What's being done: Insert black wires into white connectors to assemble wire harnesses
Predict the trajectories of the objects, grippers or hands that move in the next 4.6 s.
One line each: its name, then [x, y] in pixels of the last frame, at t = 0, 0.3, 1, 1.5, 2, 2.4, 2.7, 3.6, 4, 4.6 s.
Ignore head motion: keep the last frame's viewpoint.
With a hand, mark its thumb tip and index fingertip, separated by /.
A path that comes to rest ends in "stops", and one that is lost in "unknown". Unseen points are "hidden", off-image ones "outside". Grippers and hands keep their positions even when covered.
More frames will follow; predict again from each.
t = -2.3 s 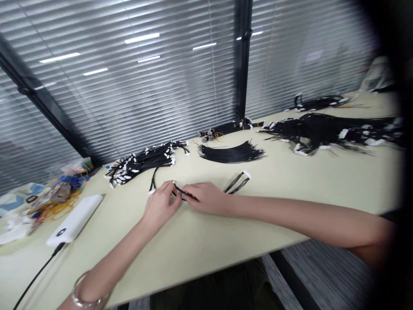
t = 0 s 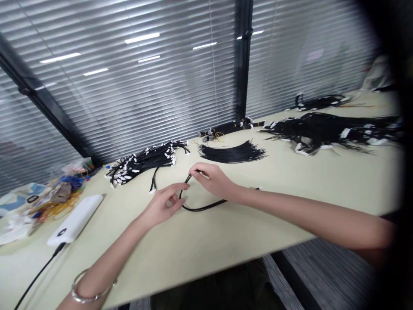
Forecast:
black wire harness with white connectors: [210, 207] [216, 217] [220, 221] [222, 216] [224, 214] stops
single thin black wire: hidden hidden hidden hidden hidden hidden hidden [208, 145] [208, 150] [194, 158]
left hand: [184, 200]/[189, 188] [191, 210]/[195, 191] [196, 217]/[197, 193] [196, 212]/[195, 191] stops
right hand: [194, 172]/[191, 178] [195, 174]/[192, 181] [195, 178]/[196, 187] [208, 166]/[209, 168] [229, 160]/[226, 159] [231, 158]/[228, 159] [220, 158]/[218, 155] [209, 143]/[207, 145] [207, 153]/[205, 149] [205, 166]/[205, 167]

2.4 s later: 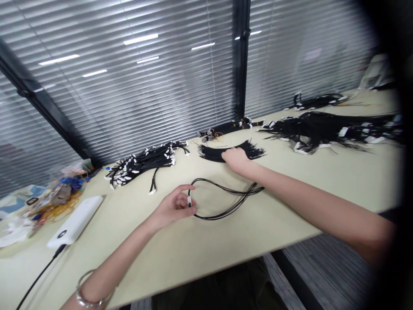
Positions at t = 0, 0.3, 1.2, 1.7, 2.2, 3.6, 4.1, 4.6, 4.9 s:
single thin black wire: hidden hidden [208, 145] [207, 150] [194, 158] [187, 162] [188, 163] [230, 213] [215, 222]
right hand: [230, 158]/[227, 159] [219, 158]/[217, 155] [208, 143]/[207, 145] [206, 153]/[204, 149] [205, 166]/[204, 167] [189, 187]/[187, 188] stops

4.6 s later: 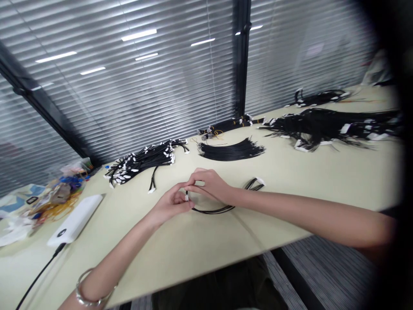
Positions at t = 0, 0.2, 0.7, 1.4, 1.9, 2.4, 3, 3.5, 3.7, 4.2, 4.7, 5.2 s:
black wire harness with white connectors: [221, 211] [221, 211] [222, 212] [223, 214] [225, 212] [230, 216] [244, 221] [244, 221] [243, 220] [242, 218] [235, 205] [231, 207]
curved bundle of loose black wires: [230, 152] [230, 152] [230, 152] [230, 152] [230, 152] [221, 159] [215, 164] [214, 179] stops
single thin black wire: [229, 212] [214, 220] [230, 195] [230, 199] [204, 155] [237, 199] [242, 199] [243, 199] [243, 198] [242, 194] hidden hidden
single thin black wire: hidden hidden hidden hidden hidden hidden [196, 148] [202, 155] [202, 155] [202, 155] [204, 153] [241, 191]
left hand: [193, 205]/[193, 185] [193, 205]/[192, 186] [194, 205]/[193, 189] [194, 207]/[193, 188] [193, 206]/[193, 186] [193, 209]/[195, 188] [201, 214]/[201, 193] [201, 215]/[201, 193] [202, 214]/[201, 192] [203, 213]/[202, 192] [210, 205]/[202, 187] [213, 208]/[204, 189]
right hand: [188, 187]/[188, 189] [189, 188]/[185, 189] [188, 188]/[182, 191] [187, 192]/[183, 195] [218, 147]/[217, 140] unknown

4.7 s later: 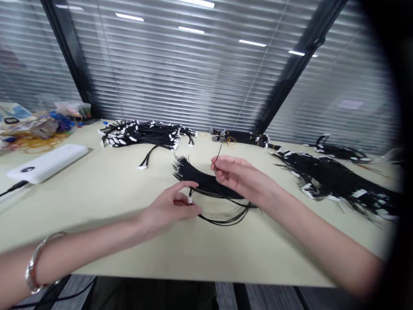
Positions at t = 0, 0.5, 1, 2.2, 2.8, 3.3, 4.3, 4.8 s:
black wire harness with white connectors: [227, 222] [223, 222] [220, 228] [224, 235] [225, 237] [225, 237] [233, 245] [240, 244]
single thin black wire: [219, 152] [263, 221] [252, 206] [226, 235] [256, 203] [226, 188] [229, 162] [239, 157]
left hand: [202, 210]/[198, 187] [203, 215]/[200, 189] [204, 217]/[200, 190] [206, 222]/[204, 195] [207, 222]/[205, 198] [206, 221]/[205, 196] [207, 225]/[207, 199] [208, 219]/[206, 196]
right hand: [216, 164]/[212, 163] [205, 214]/[197, 213] [203, 195]/[198, 197] [199, 202]/[193, 202] [201, 201]/[200, 207] [200, 205]/[204, 211] [222, 168]/[222, 173] [271, 143]/[261, 146]

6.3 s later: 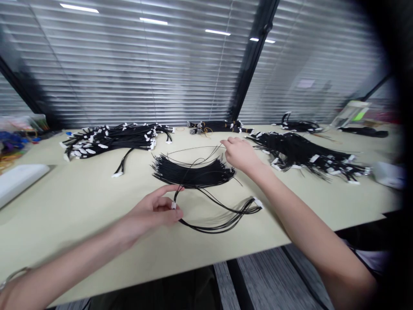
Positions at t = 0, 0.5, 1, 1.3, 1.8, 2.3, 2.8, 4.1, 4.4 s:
black wire harness with white connectors: [217, 228] [217, 228] [216, 228] [211, 227] [208, 228] [207, 229] [210, 235] stops
single thin black wire: [197, 148] [215, 148] [217, 144] [207, 171] [216, 194] [214, 204] [213, 210] [218, 195] [219, 197]
left hand: [184, 211]/[182, 189] [183, 212]/[182, 190] [184, 214]/[183, 190] [182, 215]/[182, 190] [181, 216]/[182, 191] [182, 217]/[182, 191] stops
right hand: [231, 150]/[224, 143] [234, 138]/[233, 138] [221, 136]/[220, 137] [184, 186]/[181, 190] [180, 201]/[176, 202] [181, 205]/[175, 207] [178, 206]/[173, 209] [179, 202]/[176, 202] [178, 203]/[176, 203]

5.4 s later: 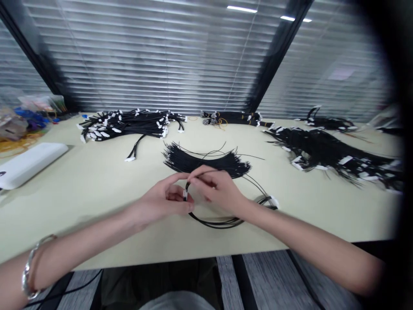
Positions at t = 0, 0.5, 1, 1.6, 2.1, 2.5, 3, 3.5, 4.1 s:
black wire harness with white connectors: [226, 224] [230, 223] [230, 223] [225, 221] [224, 222] [224, 222] [226, 227] [228, 231] [235, 232]
single thin black wire: [247, 155] [247, 155] [240, 146] [221, 141] [223, 171] [227, 178] [226, 195] [227, 189] [216, 146]
right hand: [194, 180]/[202, 196] [255, 144]/[254, 138] [258, 152]/[256, 153] [214, 159]/[215, 156] [193, 184]/[192, 184] [193, 186]/[191, 188] [188, 191]/[188, 192] [187, 192]/[182, 191] [227, 135]/[222, 141]

